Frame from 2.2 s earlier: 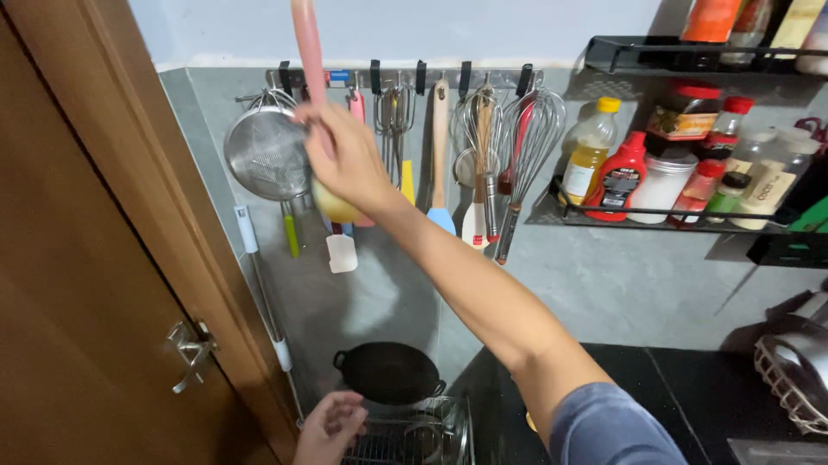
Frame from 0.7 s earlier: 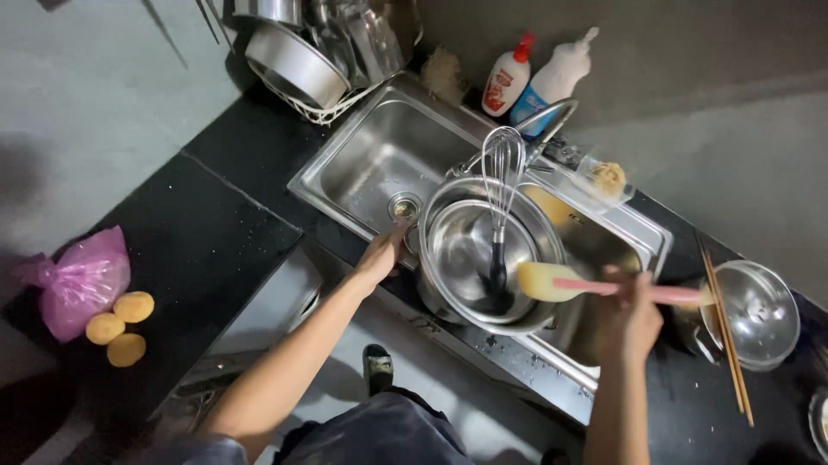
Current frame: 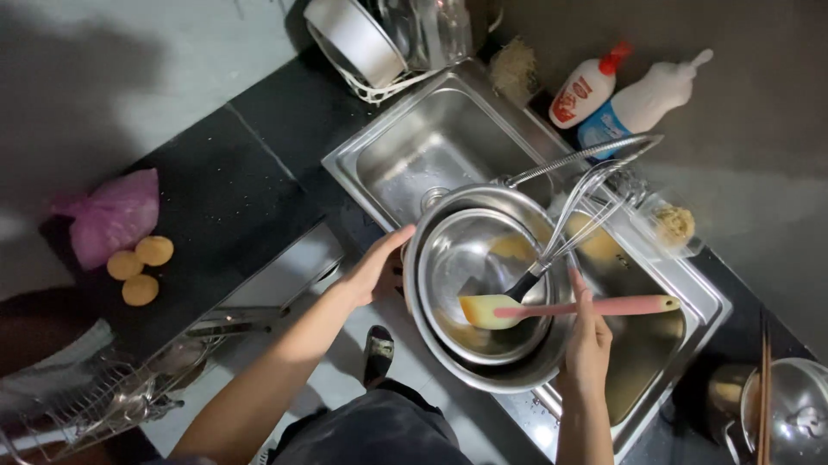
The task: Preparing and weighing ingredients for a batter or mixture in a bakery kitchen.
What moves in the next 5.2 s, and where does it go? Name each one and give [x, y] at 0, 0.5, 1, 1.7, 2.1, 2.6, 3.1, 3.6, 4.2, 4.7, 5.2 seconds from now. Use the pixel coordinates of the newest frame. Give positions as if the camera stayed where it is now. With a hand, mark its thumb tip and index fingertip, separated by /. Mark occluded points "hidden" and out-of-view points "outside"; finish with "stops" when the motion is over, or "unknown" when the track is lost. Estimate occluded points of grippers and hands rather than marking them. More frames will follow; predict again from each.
pink-handled silicone spatula: [563, 309] [335, 361] outside outside outside hidden hidden hidden hidden hidden hidden
wire whisk with black handle: [567, 236] [290, 269] outside outside outside hidden hidden hidden hidden hidden hidden
large steel mixing bowl: [492, 288] [278, 401] outside outside outside outside outside hidden hidden hidden hidden
small steel mixing bowl: [485, 285] [273, 397] outside outside outside outside outside hidden hidden hidden hidden
left hand: [407, 231]/[424, 238] outside/[155, 419] outside outside outside outside outside unknown
right hand: [588, 294]/[570, 276] [341, 330]/[332, 329] outside outside outside unknown

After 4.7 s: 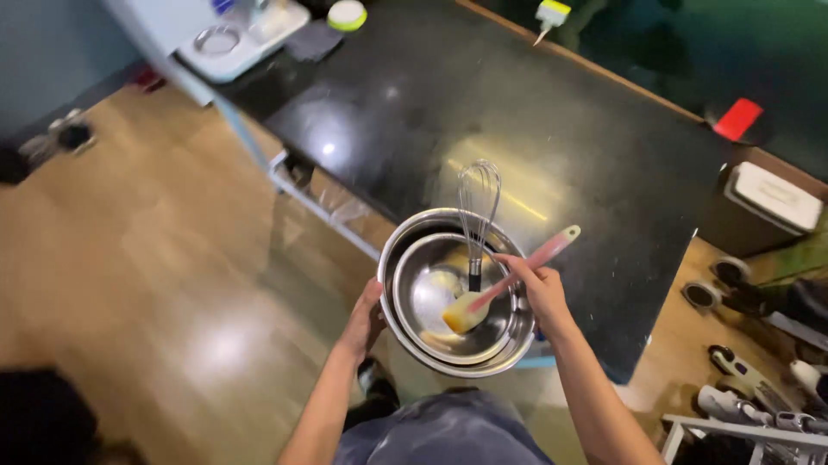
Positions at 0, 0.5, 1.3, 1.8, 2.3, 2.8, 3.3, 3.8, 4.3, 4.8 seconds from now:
pink-handled silicone spatula: [510, 280] [504, 189] [505, 94] [414, 90] [401, 71] [420, 23] outside [323, 12] stops
wire whisk with black handle: [477, 230] [493, 135] [484, 31] [348, 37] [354, 76] [362, 83] [312, 4] outside stops
large steel mixing bowl: [455, 292] [454, 163] [436, 56] [347, 43] [363, 73] [367, 78] [367, 78] [367, 78] [358, 57] [369, 71]
small steel mixing bowl: [453, 297] [451, 171] [437, 70] [348, 54] [365, 82] [371, 89] [371, 89] [371, 89] [366, 84] [367, 41]
left hand: [375, 284]/[391, 273] [394, 123]/[406, 135] [381, 42]/[391, 49] [308, 55]/[311, 56] [327, 79]/[316, 77] [361, 54]/[365, 76] outside [308, 0]/[303, 3] [348, 71]/[337, 49] [344, 25]/[345, 23]
right hand: [515, 261]/[500, 261] [506, 153]/[494, 159] [493, 34]/[490, 38] [393, 33]/[391, 40] [380, 24]/[380, 27] [386, 21]/[381, 4] outside outside [378, 61]/[400, 49] [371, 95]/[366, 112]

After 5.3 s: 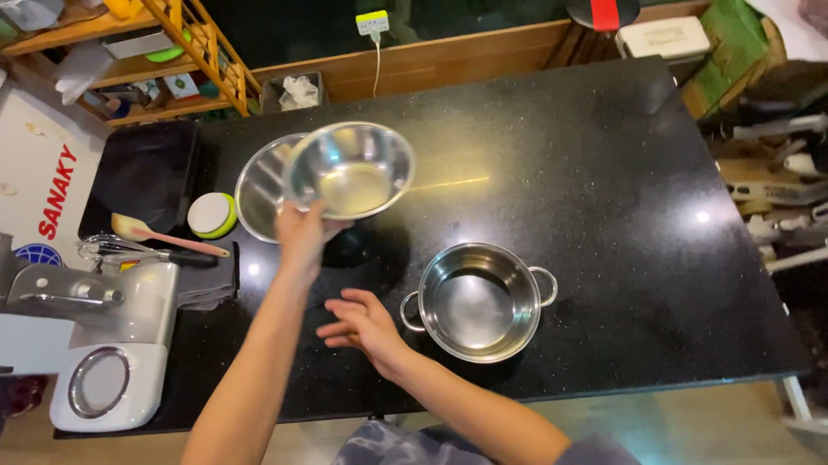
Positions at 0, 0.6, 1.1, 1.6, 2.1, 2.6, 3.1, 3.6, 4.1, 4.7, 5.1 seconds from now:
large steel mixing bowl: [285, 189] [285, 189] [283, 177] [309, 161] stops
small steel mixing bowl: [349, 171] [412, 165] stops
two-handled steel pot: [479, 302] [479, 302] [475, 290] [472, 278] [469, 267] [452, 254] stops
green and white digital scale: [212, 214] [212, 214] [212, 214] [218, 206] [253, 223] [357, 334] [356, 369] [356, 369] [362, 368] [367, 338] [375, 313]
left hand: [325, 198]/[323, 195] [399, 186]/[392, 183] [295, 237]/[251, 231] [246, 214]/[201, 190] [264, 246]/[250, 205] [362, 338]/[343, 306] [335, 371]/[343, 342] [351, 396]/[339, 339] [359, 396]/[344, 340] [368, 370]/[361, 317] [366, 344]/[385, 296]
right hand: [344, 306]/[346, 291] [521, 323]/[515, 310] unknown

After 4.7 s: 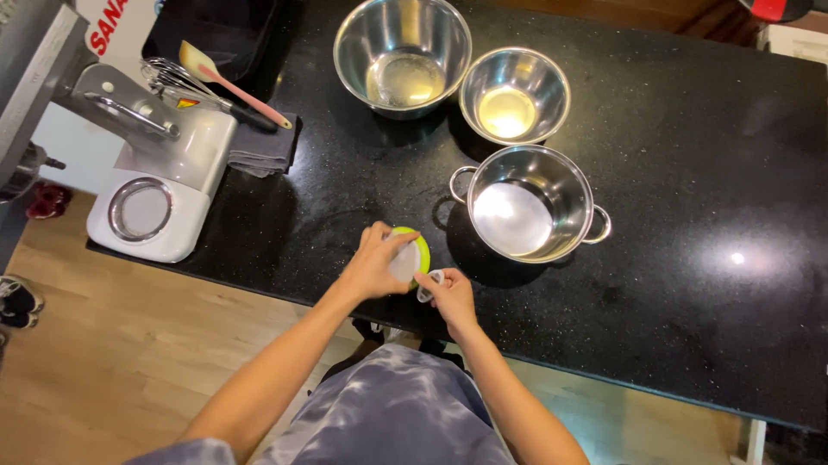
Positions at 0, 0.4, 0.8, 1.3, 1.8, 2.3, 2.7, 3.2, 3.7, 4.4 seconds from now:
two-handled steel pot: [529, 204] [529, 204] [497, 212] [409, 215] [414, 211] [431, 210] stops
green and white digital scale: [406, 257] [422, 237] [420, 267] stops
crumpled clear plastic bag: hidden hidden hidden hidden hidden [398, 321] [398, 321] [398, 321] [393, 303] [383, 283]
left hand: [406, 286]/[416, 234] [407, 263]/[444, 222] [379, 291]/[380, 252] [371, 302]/[366, 272] [392, 261]/[373, 239] [369, 304]/[343, 281] [305, 444]/[312, 424] [325, 408]/[331, 401] [331, 392]/[336, 385] [357, 386]/[361, 381]
right hand: [417, 279]/[427, 281] [516, 252]/[504, 258] [500, 259]/[490, 260] [430, 262]/[431, 261] [430, 312]/[437, 283] [417, 315]/[433, 284] [400, 343]/[409, 317] [376, 363]/[372, 340] [393, 324]/[414, 308] [348, 285]/[365, 274]

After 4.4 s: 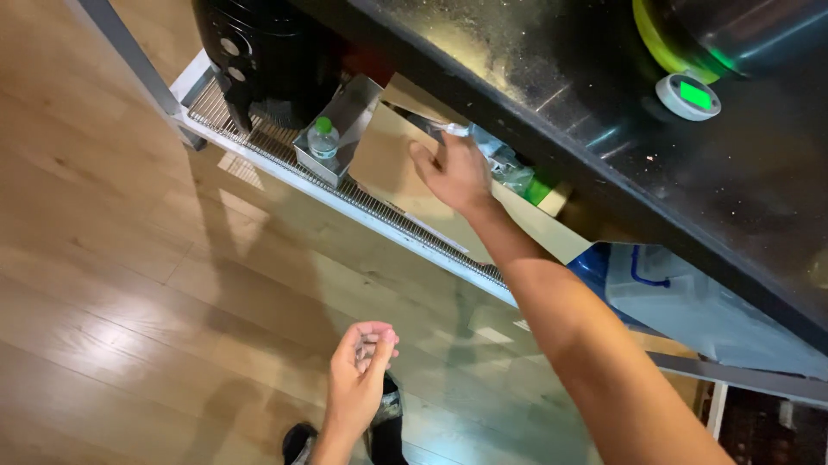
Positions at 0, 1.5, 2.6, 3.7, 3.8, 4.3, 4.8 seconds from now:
left hand: [388, 336]/[388, 331] [387, 335]/[388, 335] outside outside outside outside outside
right hand: [414, 148]/[436, 144] [582, 194]/[593, 190] outside outside outside outside outside

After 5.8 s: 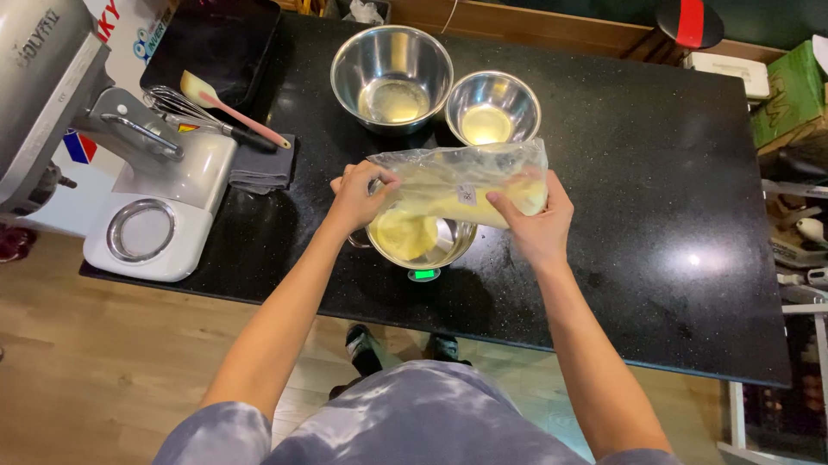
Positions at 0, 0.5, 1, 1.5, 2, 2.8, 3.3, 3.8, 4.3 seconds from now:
clear bag of yellow powder: [462, 185] [475, 184] [476, 182] [475, 178] [480, 183] [473, 186] [485, 184] [499, 185] [509, 211]
left hand: [396, 187]/[395, 184] [403, 186]/[399, 184] [402, 184]/[400, 180] [400, 185]/[398, 182] [402, 184]/[402, 181] [397, 184]/[396, 180] [402, 183]/[401, 180] [410, 176]/[410, 172] [494, 140]/[493, 126]
right hand: [491, 196]/[511, 177] [506, 191]/[527, 172] [507, 190]/[528, 170] [505, 189]/[523, 171] [509, 191]/[524, 181] [502, 195]/[513, 190] [510, 195]/[521, 191] [522, 199]/[532, 198] [550, 226]/[524, 228]

